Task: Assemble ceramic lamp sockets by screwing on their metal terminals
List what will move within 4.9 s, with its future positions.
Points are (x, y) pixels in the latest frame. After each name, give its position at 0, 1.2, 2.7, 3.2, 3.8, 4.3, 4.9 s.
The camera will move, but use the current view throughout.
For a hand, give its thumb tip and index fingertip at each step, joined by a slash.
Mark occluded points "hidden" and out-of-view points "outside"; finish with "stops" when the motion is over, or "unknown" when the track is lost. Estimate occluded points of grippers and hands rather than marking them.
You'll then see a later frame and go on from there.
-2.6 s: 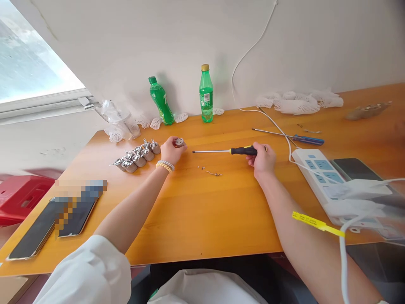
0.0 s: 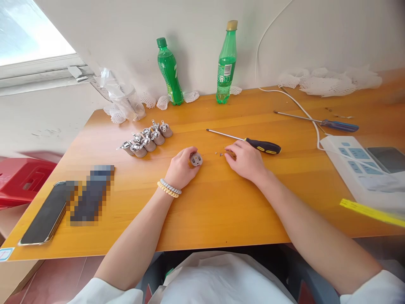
grey ceramic lamp socket: (196, 160) (197, 159) (204, 164) (205, 168) (193, 175) (194, 169) (194, 163)
left hand: (197, 163)/(198, 153) (200, 163)/(198, 154) (208, 168)/(207, 157) (209, 170)/(209, 160) (184, 178)/(204, 175) (194, 176)/(200, 165) (196, 169)/(198, 158)
right hand: (227, 153)/(225, 152) (225, 154)/(224, 155) (215, 164)/(208, 164) (214, 166)/(207, 165) (219, 162)/(214, 164) (218, 165)/(214, 165) (217, 165)/(213, 165)

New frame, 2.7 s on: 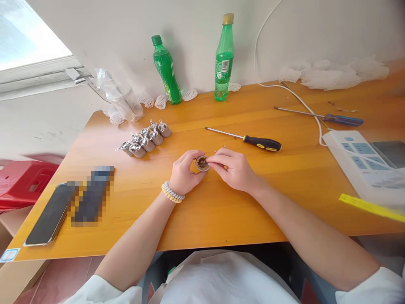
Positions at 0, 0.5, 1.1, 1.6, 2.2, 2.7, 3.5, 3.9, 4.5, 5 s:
grey ceramic lamp socket: (202, 163) (203, 167) (192, 174) (191, 168) (192, 162) (194, 161) (205, 165) (202, 163) (193, 160) (179, 154)
left hand: (206, 166)/(205, 156) (207, 169)/(207, 159) (182, 178)/(202, 174) (193, 175)/(198, 164) (194, 169)/(196, 157) (199, 166)/(196, 155) (214, 173)/(203, 166) (208, 172)/(209, 168) (203, 162)/(192, 172) (178, 143)/(178, 155)
right hand: (213, 163)/(206, 163) (212, 165)/(205, 164) (217, 161)/(212, 162) (217, 164)/(212, 164) (216, 164)/(212, 164) (219, 162)/(213, 163) (208, 171)/(202, 161) (209, 169)/(205, 162) (204, 171)/(206, 164) (218, 153)/(214, 153)

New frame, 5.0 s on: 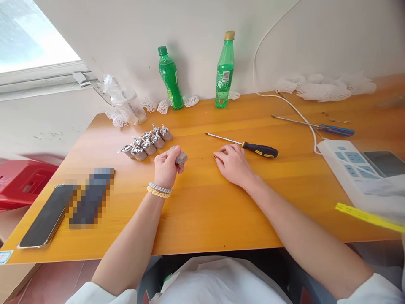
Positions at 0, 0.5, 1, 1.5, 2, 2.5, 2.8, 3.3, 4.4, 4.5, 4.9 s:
grey ceramic lamp socket: (180, 158) (176, 157) (176, 156) (181, 157) (178, 158) (179, 159) (179, 158) (177, 157) (194, 164) (196, 165) (200, 167)
left hand: (180, 147)/(179, 159) (175, 147)/(174, 155) (180, 150)/(173, 163) (186, 153)/(178, 167) (181, 148)/(174, 161) (179, 146)/(177, 156) (180, 147)/(177, 156) (178, 148)/(175, 155) (192, 152)/(194, 161) (194, 153)/(195, 162) (200, 156)/(199, 165)
right hand: (218, 158)/(214, 158) (224, 156)/(220, 153) (222, 157)/(218, 155) (222, 156)/(218, 155) (219, 156)/(214, 157) (218, 157)/(215, 158) (227, 154)/(220, 151) (247, 145)/(242, 145) (212, 167)/(211, 167) (211, 167)/(210, 168) (210, 167)/(209, 170)

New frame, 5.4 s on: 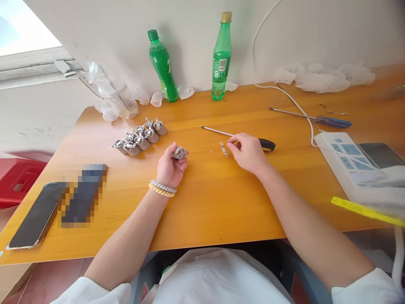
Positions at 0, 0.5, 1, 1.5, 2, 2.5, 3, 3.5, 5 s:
grey ceramic lamp socket: (180, 154) (177, 152) (183, 157) (203, 163) (208, 165) (208, 164) (204, 163) (198, 163) (203, 165)
small metal terminal bracket: (224, 149) (223, 150) (217, 157) (219, 164) (211, 167) (210, 166) (206, 164) (197, 164) (201, 169)
left hand: (177, 144)/(177, 151) (173, 142)/(174, 149) (182, 145)/(182, 153) (198, 154)/(204, 158) (202, 157)/(209, 160) (202, 157)/(208, 161) (196, 157)/(202, 161) (190, 157)/(196, 161) (197, 157)/(202, 164)
right hand: (228, 145)/(228, 147) (229, 146)/(226, 144) (219, 147)/(220, 148) (213, 150)/(216, 153) (209, 152)/(212, 154) (208, 153)/(211, 155) (231, 136)/(229, 140) (229, 150)/(227, 154) (207, 163)/(208, 161)

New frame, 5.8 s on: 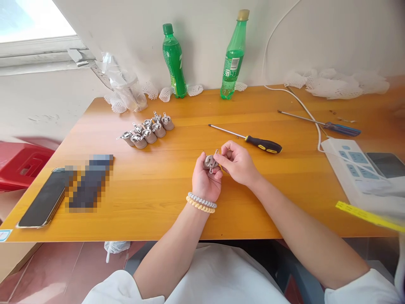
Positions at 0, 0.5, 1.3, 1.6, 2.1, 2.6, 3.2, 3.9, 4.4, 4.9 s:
black and yellow screwdriver: (247, 139) (246, 139) (247, 134) (240, 137) (238, 137) (235, 137) stops
grey ceramic lamp socket: (211, 163) (188, 147) (180, 140) (182, 140) (183, 141) (181, 140) stops
small metal terminal bracket: (213, 162) (189, 145) (183, 139) (185, 140) (186, 140) (184, 139) (182, 139) stops
left hand: (205, 153)/(208, 159) (183, 139)/(187, 142) (174, 132)/(178, 137) (176, 131)/(179, 138) (177, 131)/(179, 138) (176, 130)/(177, 138) (175, 129)/(175, 139) stops
right hand: (214, 155)/(224, 156) (256, 145)/(263, 139) (271, 130)/(270, 131) (262, 134)/(263, 133) (259, 134)/(261, 133) (255, 133)/(259, 133) (268, 129)/(269, 124) (274, 125)/(266, 136) (274, 124)/(267, 136) (275, 124)/(264, 141)

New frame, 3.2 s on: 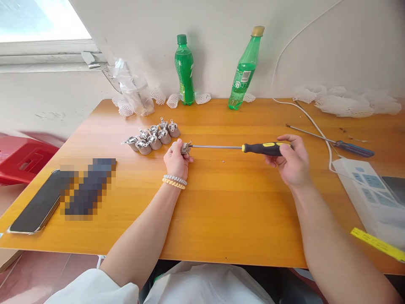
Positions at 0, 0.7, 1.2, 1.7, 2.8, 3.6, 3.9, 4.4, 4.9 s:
right hand: (280, 146)/(280, 141) (287, 143)/(277, 153) (287, 142)/(279, 152) (288, 142)/(275, 157) (286, 143)/(271, 155) (280, 143)/(275, 150) (281, 145)/(272, 147) stops

